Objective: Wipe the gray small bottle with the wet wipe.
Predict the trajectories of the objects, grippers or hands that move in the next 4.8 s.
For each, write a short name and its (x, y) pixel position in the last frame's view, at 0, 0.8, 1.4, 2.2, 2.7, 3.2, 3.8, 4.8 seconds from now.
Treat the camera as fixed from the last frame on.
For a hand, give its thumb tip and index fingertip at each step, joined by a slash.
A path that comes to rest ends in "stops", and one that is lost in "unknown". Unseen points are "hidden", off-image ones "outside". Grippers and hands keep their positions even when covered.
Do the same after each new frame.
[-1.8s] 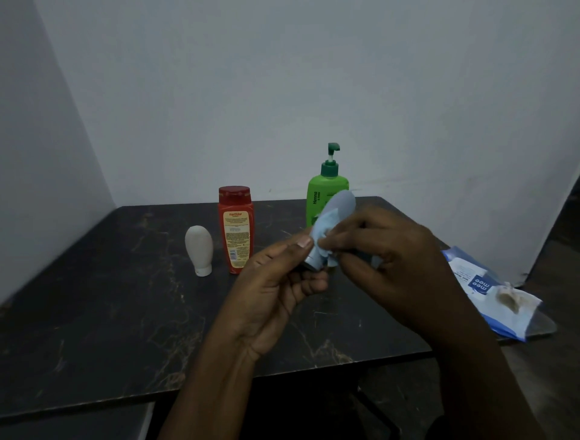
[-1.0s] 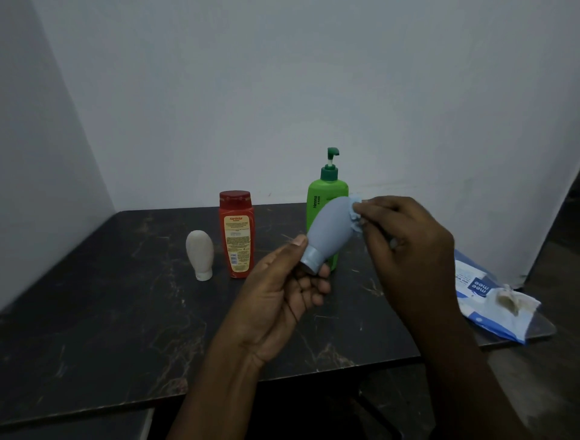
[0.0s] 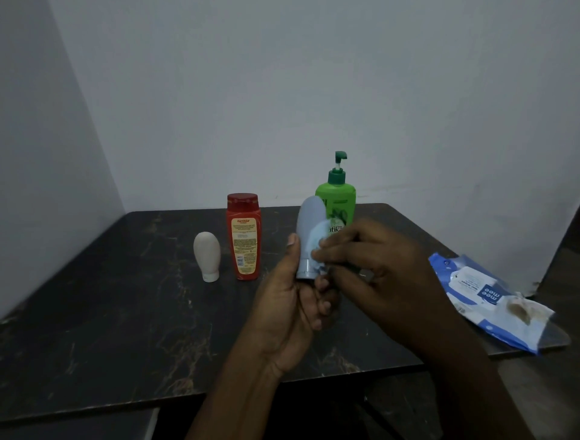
small gray-blue squeeze bottle: (312, 236) (319, 249) (331, 258) (329, 258) (321, 259) (306, 261) (305, 258) (332, 265)
light blue wet wipe: (321, 241) (331, 235) (343, 236) (342, 228) (334, 240) (311, 259) (308, 271) (345, 225)
left hand: (299, 237)/(338, 249) (311, 243)/(342, 262) (320, 241)/(361, 268) (321, 243)/(361, 263) (312, 238)/(353, 263) (295, 242)/(334, 258) (289, 236)/(331, 247) (313, 236)/(362, 268)
right hand: (332, 261)/(318, 250) (335, 251)/(329, 240) (353, 250)/(341, 240) (355, 243)/(344, 230) (346, 251)/(332, 241) (323, 281)/(310, 273) (320, 283)/(308, 277) (357, 232)/(349, 220)

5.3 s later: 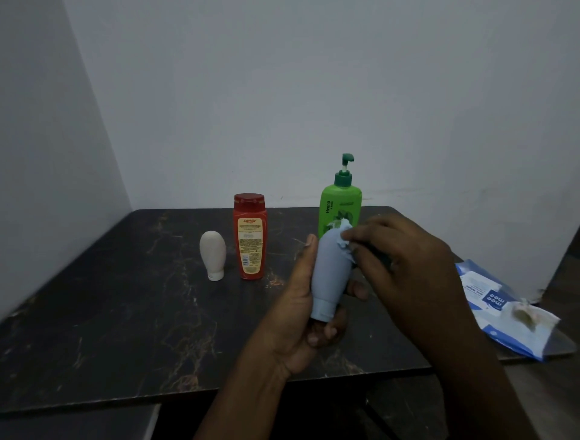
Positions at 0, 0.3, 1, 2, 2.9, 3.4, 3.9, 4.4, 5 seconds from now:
small gray-blue squeeze bottle: (332, 272) (317, 267) (289, 258) (287, 250) (306, 245) (299, 238) (314, 240) (325, 250) (325, 253)
light blue wet wipe: (345, 239) (314, 279) (292, 279) (357, 239) (360, 260) (368, 221) (341, 238) (349, 234) (353, 233)
left hand: (317, 239)/(362, 264) (300, 239)/(342, 265) (280, 240)/(325, 263) (268, 233)/(299, 228) (309, 246)/(294, 223) (295, 243)/(292, 228) (306, 243)/(314, 239) (314, 252)/(329, 249) (315, 252)/(332, 242)
right hand: (359, 245)/(349, 235) (329, 292)/(313, 284) (303, 297)/(290, 287) (367, 235)/(360, 218) (365, 244)/(348, 233) (379, 226)/(376, 213) (356, 251)/(346, 242) (371, 250)/(356, 230) (369, 243)/(357, 225)

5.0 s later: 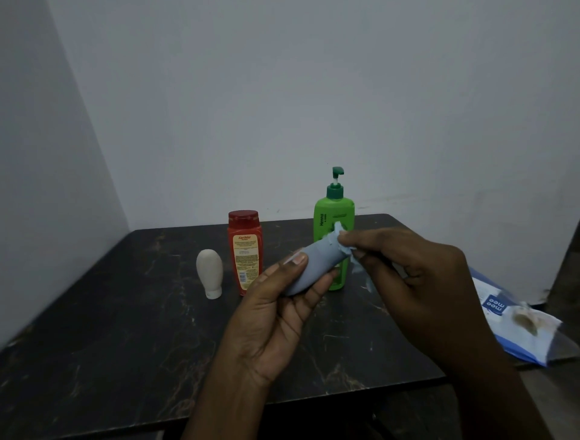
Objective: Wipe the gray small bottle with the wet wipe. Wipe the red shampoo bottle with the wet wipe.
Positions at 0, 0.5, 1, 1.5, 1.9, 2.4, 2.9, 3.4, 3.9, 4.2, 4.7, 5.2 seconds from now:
small gray-blue squeeze bottle: (314, 264) (297, 262) (265, 257) (293, 257) (295, 266) (292, 264) (290, 260) (288, 256) stops
light blue wet wipe: (344, 242) (346, 267) (390, 247) (401, 249) (411, 246) (408, 249) (406, 250) (403, 256) (369, 265) (335, 251) (300, 350) (320, 255)
red shampoo bottle: (246, 253) (246, 253) (246, 253) (246, 253) (246, 253) (246, 253) (246, 253) (252, 253) (288, 280) (319, 322) (267, 304) (318, 328)
left hand: (309, 263)/(325, 252) (297, 263)/(288, 243) (280, 262)/(261, 244) (294, 258)/(300, 245) (309, 274)/(289, 254) (307, 277)/(273, 238) (319, 235)/(292, 196) (246, 217)/(242, 206) (271, 219)/(273, 228) (310, 253)/(318, 258) (251, 238)/(261, 257) (304, 251)/(319, 254)
right hand: (361, 251)/(348, 234) (358, 262)/(340, 251) (408, 240)/(388, 230) (417, 238)/(394, 224) (429, 235)/(404, 225) (423, 240)/(400, 229) (419, 242)/(396, 231) (407, 248)/(394, 242) (376, 251)/(364, 239) (348, 254)/(337, 241) (320, 350)/(292, 352) (333, 269)/(318, 255)

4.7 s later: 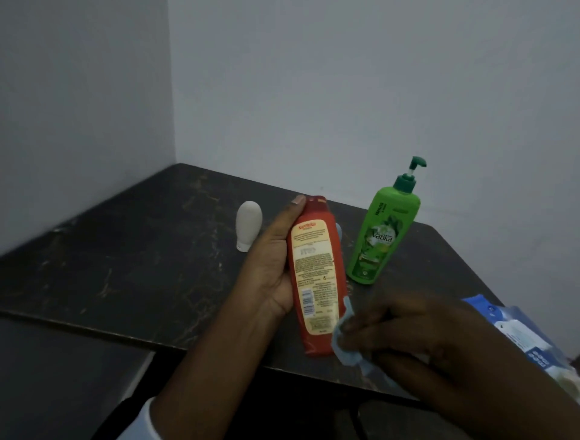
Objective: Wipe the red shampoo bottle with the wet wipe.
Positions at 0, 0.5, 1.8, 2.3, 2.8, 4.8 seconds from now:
light blue wet wipe: (344, 336) (384, 245) (364, 233) (345, 307) (334, 327) (348, 309)
red shampoo bottle: (316, 277) (359, 319) (363, 309) (355, 302) (346, 295) (317, 274)
left hand: (313, 204)/(321, 226) (367, 236)/(375, 245) (350, 232)/(390, 237) (354, 228)/(370, 238) (343, 223)/(354, 236) (287, 210)/(322, 218)
right hand: (367, 344)/(335, 335) (396, 265)/(382, 244) (382, 273)/(358, 242) (364, 329)/(331, 305) (356, 345)/(325, 339) (366, 337)/(336, 322)

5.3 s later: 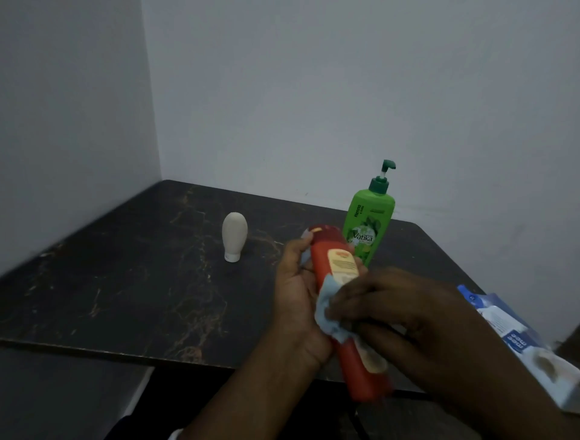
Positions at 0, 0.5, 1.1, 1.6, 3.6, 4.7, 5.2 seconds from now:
light blue wet wipe: hidden hidden (375, 239) (346, 283) (350, 283) (371, 244) (356, 255)
red shampoo bottle: hidden hidden (362, 331) (345, 308) (337, 295) (356, 319) (330, 296)

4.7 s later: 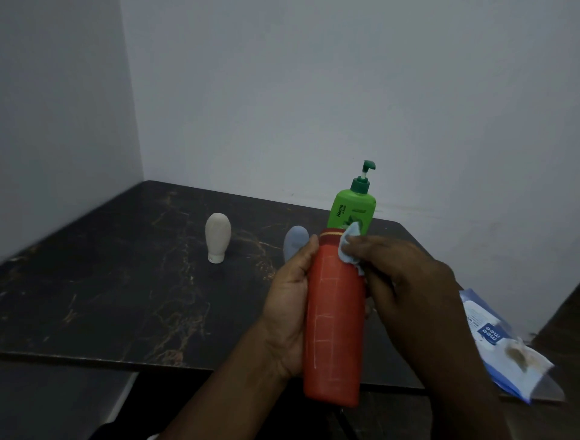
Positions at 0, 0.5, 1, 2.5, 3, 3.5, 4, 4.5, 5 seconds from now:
light blue wet wipe: (350, 244) (334, 254) (317, 266) (294, 306) (306, 315) (313, 295) (340, 234) (326, 237) (308, 300)
red shampoo bottle: (335, 318) (311, 296) (321, 309) (323, 310) (306, 291) (298, 287) (329, 312) (319, 307) (321, 303)
left hand: (315, 240)/(359, 250) (290, 230)/(333, 253) (303, 237)/(341, 260) (311, 243)/(337, 246) (287, 223)/(335, 247) (278, 222)/(326, 242) (319, 232)/(357, 246) (325, 239)/(352, 256) (322, 236)/(336, 243)

